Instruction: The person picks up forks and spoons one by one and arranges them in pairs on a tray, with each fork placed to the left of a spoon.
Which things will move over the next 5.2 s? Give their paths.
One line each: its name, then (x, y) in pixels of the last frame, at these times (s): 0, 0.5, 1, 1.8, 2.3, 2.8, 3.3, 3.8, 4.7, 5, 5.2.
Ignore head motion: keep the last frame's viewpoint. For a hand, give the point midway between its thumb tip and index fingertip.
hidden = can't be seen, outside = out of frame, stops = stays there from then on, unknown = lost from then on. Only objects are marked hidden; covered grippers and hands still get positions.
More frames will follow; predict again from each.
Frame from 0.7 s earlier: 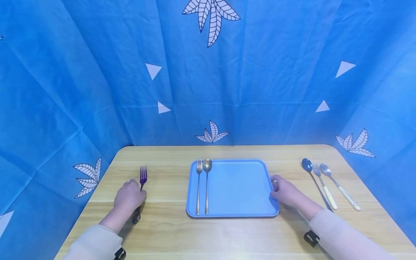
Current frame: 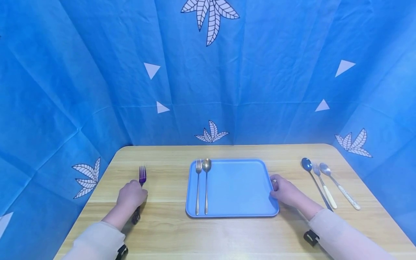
purple ornate fork: (140, 195) (141, 195) (143, 195) (150, 194) (156, 192) (161, 192) (172, 191) (182, 190) (196, 188) (200, 188) (202, 187)
left hand: (136, 192) (138, 193) (141, 194) (147, 192) (153, 190) (159, 189) (169, 189) (179, 188) (193, 186) (197, 186) (200, 186)

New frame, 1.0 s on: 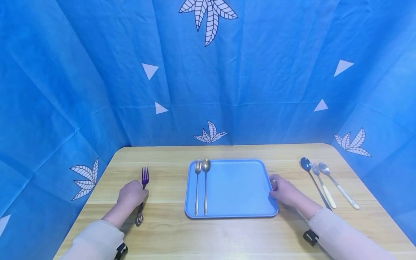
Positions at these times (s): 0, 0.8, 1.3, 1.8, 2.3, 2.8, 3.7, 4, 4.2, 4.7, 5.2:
purple ornate fork: (142, 196) (149, 195) (155, 193) (160, 193) (171, 192) (181, 191) (195, 189) (199, 188) (201, 188) (209, 188) (215, 187)
left hand: (140, 195) (146, 193) (152, 191) (158, 190) (168, 190) (178, 189) (193, 187) (196, 186) (199, 186) (207, 187) (213, 186)

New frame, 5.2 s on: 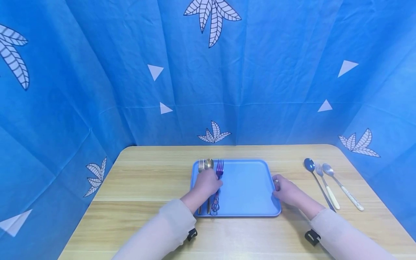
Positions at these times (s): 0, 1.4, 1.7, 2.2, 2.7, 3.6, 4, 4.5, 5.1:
purple ornate fork: (218, 186) (227, 186) stops
left hand: (216, 185) (225, 184) stops

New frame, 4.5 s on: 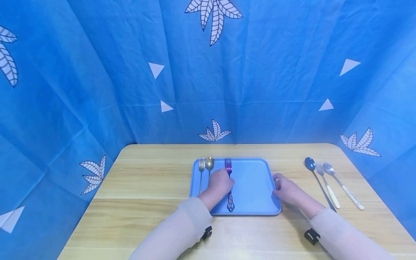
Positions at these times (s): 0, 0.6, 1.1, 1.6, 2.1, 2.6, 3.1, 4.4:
left hand: (228, 183) (225, 183) (217, 184) (201, 182) (192, 181) (190, 183) stops

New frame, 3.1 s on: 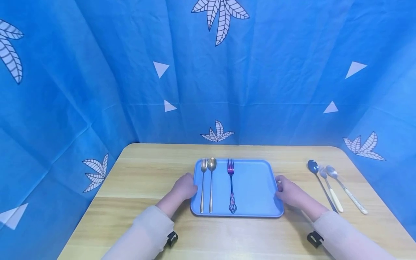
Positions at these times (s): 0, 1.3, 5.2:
right hand: (274, 188) (282, 185) (315, 186)

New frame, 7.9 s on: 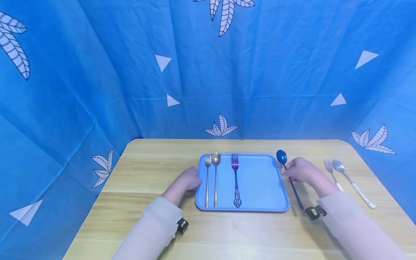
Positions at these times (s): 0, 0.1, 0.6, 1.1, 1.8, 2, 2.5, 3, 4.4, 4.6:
dark blue spoon: (291, 181) (290, 180) (282, 181) (275, 180) (266, 180) (264, 180) (259, 180) (255, 181) (249, 181) (248, 181)
right hand: (283, 174) (282, 174) (275, 175) (268, 174) (259, 175) (258, 175) (253, 175) (250, 176) (244, 177) (244, 177)

